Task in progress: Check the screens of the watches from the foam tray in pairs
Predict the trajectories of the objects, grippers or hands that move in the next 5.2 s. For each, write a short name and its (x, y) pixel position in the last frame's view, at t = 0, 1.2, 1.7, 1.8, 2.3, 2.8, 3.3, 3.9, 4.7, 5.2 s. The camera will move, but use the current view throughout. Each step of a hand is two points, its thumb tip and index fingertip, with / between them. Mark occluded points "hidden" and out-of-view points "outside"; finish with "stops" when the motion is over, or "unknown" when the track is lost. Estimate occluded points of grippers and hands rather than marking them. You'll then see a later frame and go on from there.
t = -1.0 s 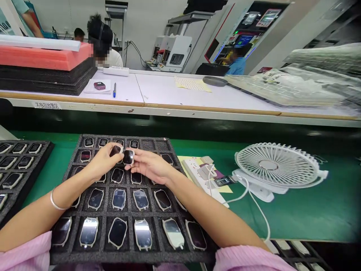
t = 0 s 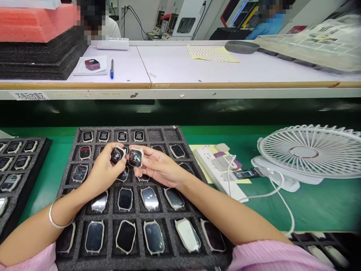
smartwatch with silver case: (117, 155) (118, 157) (118, 157) (118, 157) (119, 157) (119, 157) (120, 153) (124, 154) stops
smartwatch with silver case: (135, 157) (136, 161) (136, 162) (136, 163) (136, 162) (136, 162) (138, 156) (141, 153) stops
left hand: (126, 159)/(124, 147) (128, 159)/(126, 150) (128, 160)/(126, 149) (128, 160)/(126, 150) (128, 160)/(126, 149) (129, 160)/(127, 150) (130, 155)/(124, 144) (125, 150)/(126, 145) (129, 160)/(127, 149) (131, 159)/(127, 149)
right hand: (142, 160)/(130, 148) (143, 165)/(128, 151) (143, 165)/(128, 152) (143, 165)/(129, 152) (143, 165)/(128, 153) (143, 165)/(128, 153) (142, 155)/(131, 145) (142, 156)/(137, 145) stops

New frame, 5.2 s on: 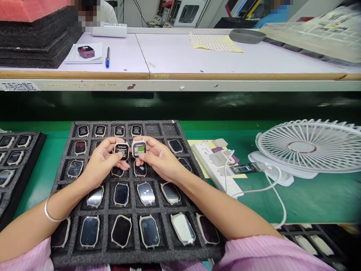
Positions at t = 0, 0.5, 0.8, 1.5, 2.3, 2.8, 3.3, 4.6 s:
smartwatch with silver case: (139, 149) (141, 150) (141, 150) (141, 150) (140, 150) (135, 163) hidden (140, 145)
right hand: (137, 155)/(134, 141) (137, 150)/(135, 143) (138, 151)/(135, 143) (137, 155)/(134, 143) (138, 157)/(135, 142) (136, 179)/(129, 149) unknown

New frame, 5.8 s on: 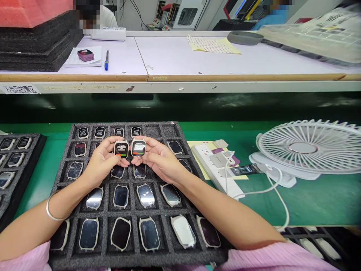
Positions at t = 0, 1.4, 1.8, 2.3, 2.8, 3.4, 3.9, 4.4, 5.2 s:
smartwatch with silver case: (121, 149) (122, 149) (125, 151) (126, 151) (125, 151) (123, 146) (114, 50) hidden (118, 147)
smartwatch with silver case: (138, 148) (138, 147) (141, 148) (142, 149) (141, 149) (138, 144) (163, 43) hidden (137, 147)
left hand: (124, 158)/(123, 141) (128, 157)/(123, 138) (123, 154)/(126, 139) (123, 155)/(127, 140) (123, 154)/(127, 141) (121, 150)/(124, 135) (126, 77)/outside unknown
right hand: (140, 157)/(135, 139) (137, 156)/(135, 139) (138, 155)/(136, 140) (137, 153)/(136, 141) (138, 157)/(136, 141) (143, 138)/(135, 135) (181, 26)/(159, 9) unknown

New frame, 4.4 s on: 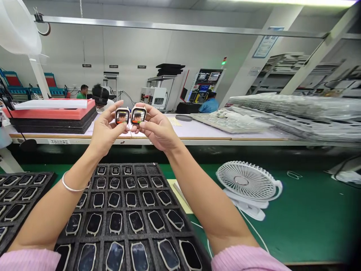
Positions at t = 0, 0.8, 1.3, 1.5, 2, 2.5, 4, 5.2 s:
smartwatch with silver case: (122, 116) (118, 176) (119, 179) (120, 180) (120, 181) (120, 182) (140, 168) (141, 170)
smartwatch with silver case: (138, 115) (129, 174) (130, 177) (131, 178) (130, 180) (130, 181) (153, 162) (153, 170)
left hand: (130, 126)/(125, 103) (122, 180)/(121, 167) (122, 181)/(122, 171) (123, 181)/(122, 172) (122, 183)/(121, 173) (121, 181)/(121, 174) (141, 174)/(139, 165) (92, 182)/(88, 178)
right hand: (137, 125)/(135, 107) (129, 180)/(127, 169) (130, 182)/(127, 172) (129, 180)/(127, 174) (131, 185)/(128, 175) (131, 187)/(128, 176) (150, 169)/(151, 159) (99, 185)/(102, 182)

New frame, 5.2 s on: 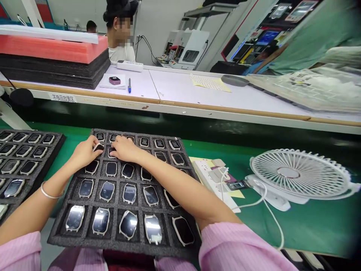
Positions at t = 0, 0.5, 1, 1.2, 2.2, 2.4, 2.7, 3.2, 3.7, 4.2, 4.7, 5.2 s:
smartwatch with silver case: (99, 148) (124, 142) (133, 150) stops
smartwatch with silver case: (112, 152) (139, 145) (145, 154) (143, 154) (143, 154) (143, 153) (144, 152) (144, 153) (144, 153) (144, 153) (145, 153) (145, 150)
left hand: (102, 150)/(98, 145) (133, 146)/(127, 142) (135, 155)/(133, 146) (134, 155)/(131, 145) (134, 156)/(132, 148) (135, 155)/(132, 148) (136, 155)/(133, 148) (136, 156)/(133, 148) (136, 156)/(133, 149) (135, 156)/(133, 149) (136, 156)/(133, 149) (138, 151)/(132, 146)
right hand: (110, 154)/(112, 150) (133, 148)/(135, 144) (145, 158)/(140, 146) (144, 161)/(138, 148) (146, 159)/(138, 149) (147, 158)/(138, 148) (147, 158)/(140, 147) (147, 158)/(139, 147) (148, 158)/(140, 147) (148, 158)/(140, 148) (148, 158)/(140, 147) (147, 152)/(139, 145)

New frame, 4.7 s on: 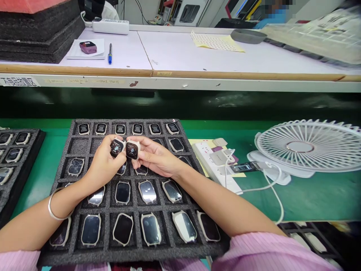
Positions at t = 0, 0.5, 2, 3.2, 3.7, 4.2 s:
smartwatch with silver case: (116, 147) (116, 144) (123, 145) stops
smartwatch with silver case: (133, 150) (133, 144) (139, 144) stops
right hand: (138, 154)/(128, 140) (137, 145)/(128, 136) (137, 149)/(134, 137) (137, 146)/(135, 139) (137, 151)/(134, 138) (136, 148)/(134, 138)

